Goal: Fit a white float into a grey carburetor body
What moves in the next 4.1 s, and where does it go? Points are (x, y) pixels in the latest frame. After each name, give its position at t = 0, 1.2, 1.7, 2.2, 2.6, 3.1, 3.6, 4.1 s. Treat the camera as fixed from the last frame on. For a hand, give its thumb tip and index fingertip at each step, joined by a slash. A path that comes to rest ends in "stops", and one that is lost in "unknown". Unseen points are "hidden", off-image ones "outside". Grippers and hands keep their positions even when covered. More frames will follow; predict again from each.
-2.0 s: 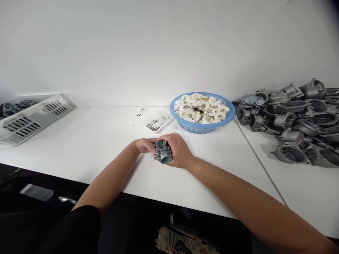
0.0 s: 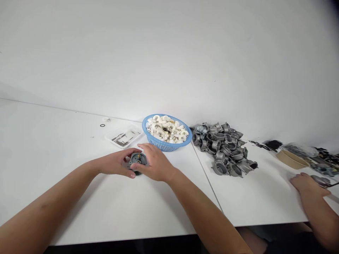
white plastic float: hidden (151, 147) (138, 156) stops
left hand: (134, 176)/(142, 154) (136, 174)/(142, 156) (136, 173)/(137, 158) (136, 174)/(138, 158) (137, 173)/(139, 158) (139, 172)/(140, 156) (139, 171)/(143, 146) (138, 165)/(139, 152)
right hand: (131, 165)/(136, 146) (150, 154)/(150, 141) (138, 164)/(136, 152) (139, 166)/(139, 152) (140, 162)/(136, 153) (140, 160)/(139, 149) (143, 156)/(139, 145) (143, 155)/(138, 152)

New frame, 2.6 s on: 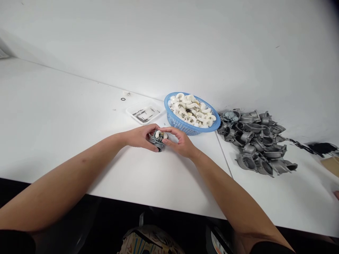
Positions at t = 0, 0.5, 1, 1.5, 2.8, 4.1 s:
left hand: (158, 150)/(160, 137) (161, 150)/(161, 135) (160, 149)/(165, 126) (160, 143)/(161, 130) (159, 143)/(155, 134) (161, 143)/(161, 133)
right hand: (162, 140)/(159, 130) (163, 138)/(162, 127) (166, 135)/(162, 123) (166, 135)/(160, 130) (167, 136)/(165, 133) (163, 143)/(163, 132)

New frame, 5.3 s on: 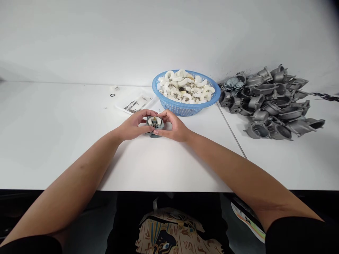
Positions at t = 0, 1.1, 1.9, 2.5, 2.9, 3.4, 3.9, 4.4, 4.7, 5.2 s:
grey carburetor body: (155, 128) (152, 135) (120, 164) (123, 161) (124, 161) (124, 153) (116, 146) (114, 148) (116, 148) (117, 146)
white plastic float: (155, 121) (151, 129) (118, 159) (121, 156) (121, 156) (120, 148) (113, 141) (110, 143) (113, 143) (113, 141)
left hand: (155, 128)/(158, 117) (156, 137)/(151, 127) (123, 168)/(121, 154) (125, 168)/(122, 151) (125, 167)/(122, 151) (124, 158)/(120, 143) (117, 148)/(112, 137) stops
right hand: (155, 133)/(157, 118) (167, 114)/(159, 108) (122, 137)/(117, 132) (125, 134)/(127, 134) (127, 134)/(127, 135) (131, 134)/(131, 137) (133, 131)/(130, 133) (125, 135)/(126, 134) (127, 133)/(129, 135) (134, 134)/(130, 133)

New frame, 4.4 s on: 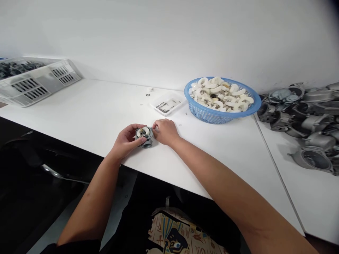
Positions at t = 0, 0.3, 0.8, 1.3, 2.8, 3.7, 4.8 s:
thin metal hinge pin: (152, 128) (152, 128) (152, 128) (152, 128) (152, 126) hidden (181, 141)
right hand: (153, 129)/(153, 128) (155, 128)/(156, 130) (160, 130)/(157, 129) (164, 124)/(157, 120) (149, 126)/(151, 128) (177, 135)/(173, 139) (185, 138)/(184, 142)

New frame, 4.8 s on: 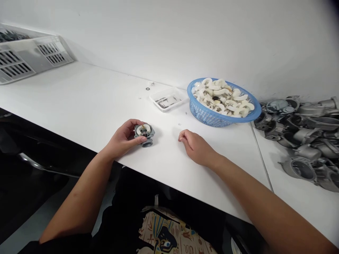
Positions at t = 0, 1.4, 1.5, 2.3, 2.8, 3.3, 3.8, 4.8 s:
grey carburetor body: (145, 135) (144, 135) (145, 134) (144, 135) (144, 135) (145, 134) (176, 139) (177, 122)
white plastic float: (144, 130) (143, 130) (144, 130) (144, 130) (143, 130) (145, 130) (181, 138) (179, 117)
thin metal hinge pin: (179, 140) hidden hidden hidden hidden hidden (197, 136) (196, 138)
left hand: (145, 138)/(143, 126) (144, 138)/(144, 126) (145, 138)/(144, 126) (144, 137)/(145, 126) (144, 137)/(145, 126) (147, 136)/(147, 126) (180, 147)/(181, 134) (181, 121)/(173, 117)
right hand: (183, 139)/(182, 142) (170, 155)/(161, 143) (174, 168)/(164, 153) (159, 179)/(158, 163) (166, 185)/(155, 184) (183, 154)/(179, 155) (199, 138)/(197, 140) (197, 133)/(196, 137)

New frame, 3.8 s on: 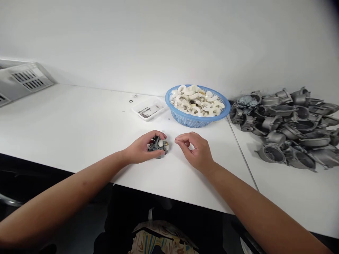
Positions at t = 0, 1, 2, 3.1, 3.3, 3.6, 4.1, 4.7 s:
grey carburetor body: (158, 146) (158, 130) (169, 132) (166, 132) stops
white plastic float: (163, 144) (159, 124) (168, 125) (166, 126) (166, 127) (165, 127) stops
left hand: (162, 153)/(162, 141) (161, 128)/(154, 126) (171, 129)/(163, 125) (167, 133)/(167, 123) (167, 132)/(167, 121) (166, 133)/(165, 123) (166, 134)/(163, 120) (166, 134)/(163, 123)
right hand: (177, 142)/(176, 143) (176, 137)/(176, 141) (171, 144)/(173, 147) (176, 137)/(176, 140) (174, 139)/(174, 142) (172, 141)/(172, 144) (170, 142)/(171, 146) (176, 138)/(176, 139)

